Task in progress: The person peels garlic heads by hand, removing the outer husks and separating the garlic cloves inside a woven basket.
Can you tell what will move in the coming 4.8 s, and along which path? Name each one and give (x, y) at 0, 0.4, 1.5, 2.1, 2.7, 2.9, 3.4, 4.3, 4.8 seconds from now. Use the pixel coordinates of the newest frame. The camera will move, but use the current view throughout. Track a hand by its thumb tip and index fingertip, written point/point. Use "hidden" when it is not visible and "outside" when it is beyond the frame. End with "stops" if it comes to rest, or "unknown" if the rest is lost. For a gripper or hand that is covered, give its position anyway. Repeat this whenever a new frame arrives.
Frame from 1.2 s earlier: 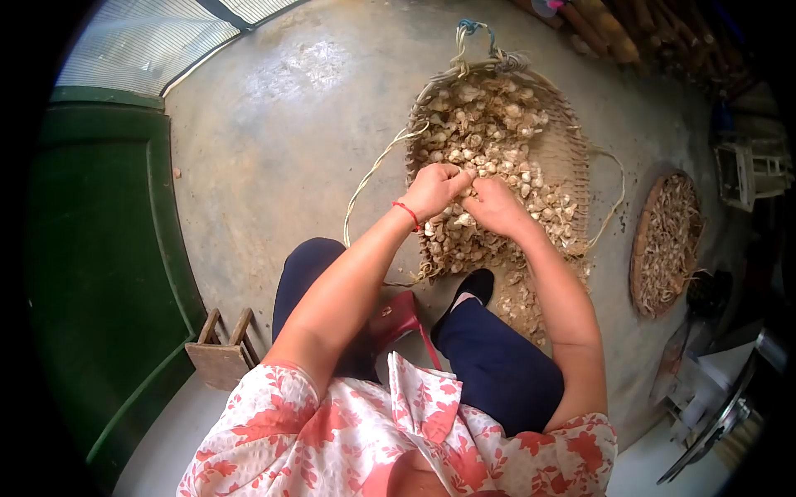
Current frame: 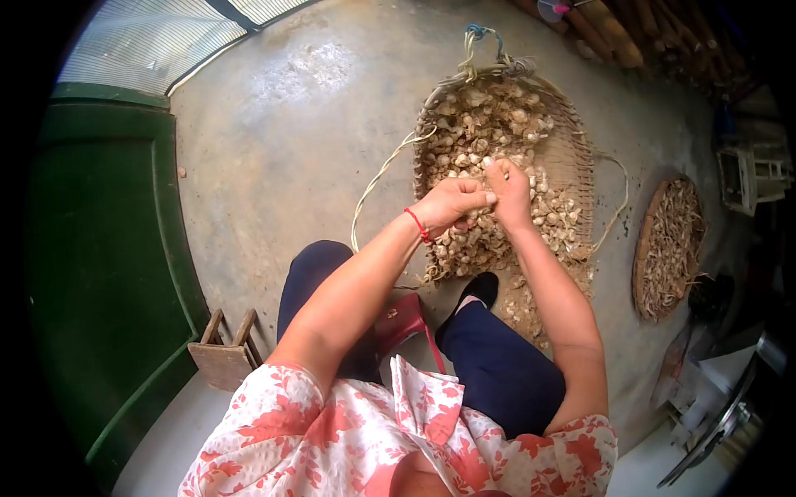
papery garlic head: (489, 171) (471, 185) (475, 173) hidden hidden hidden hidden hidden hidden
small tan garlic head: hidden hidden hidden (455, 127) (471, 181) (477, 187) (500, 177) hidden hidden
large white garlic head: hidden hidden hidden hidden hidden hidden hidden (521, 118) (513, 149)
left hand: (492, 193)/(487, 205) (471, 195)/(468, 191) (474, 170)/(477, 184) (476, 212)/(469, 189) (468, 171)/(472, 189) (475, 175)/(478, 196) (467, 186)/(464, 180) (467, 203)/(461, 200) (470, 186)/(468, 197)
right hand: (488, 160)/(488, 178) (555, 265)/(563, 260) (474, 192)/(471, 183) (452, 135)/(450, 116) (471, 197)/(478, 189) (479, 200)/(487, 196) (505, 165)/(496, 167) (523, 126)/(529, 109) (516, 151)/(512, 146)

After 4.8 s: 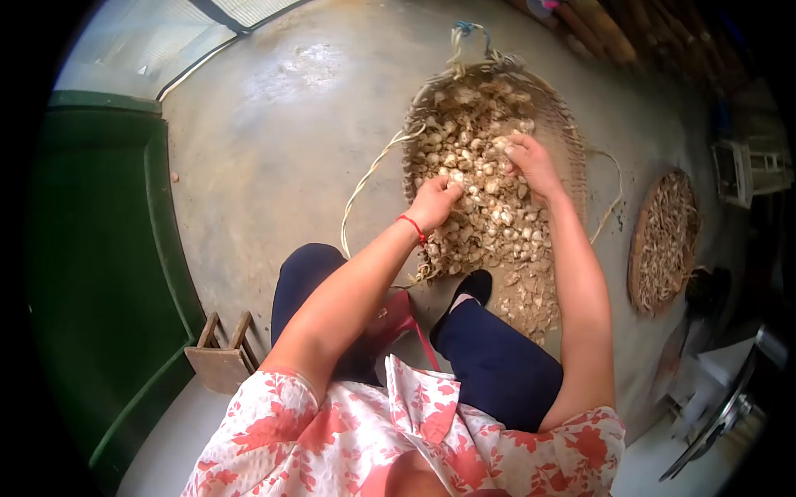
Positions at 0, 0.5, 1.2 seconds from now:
large white garlic head: (502, 145) (469, 169) (473, 166)
left hand: (459, 184)/(457, 195) (464, 175)/(463, 199) (461, 165)/(465, 173)
right hand: (505, 147)/(502, 142) (478, 167)/(471, 183) (482, 154)/(469, 163)

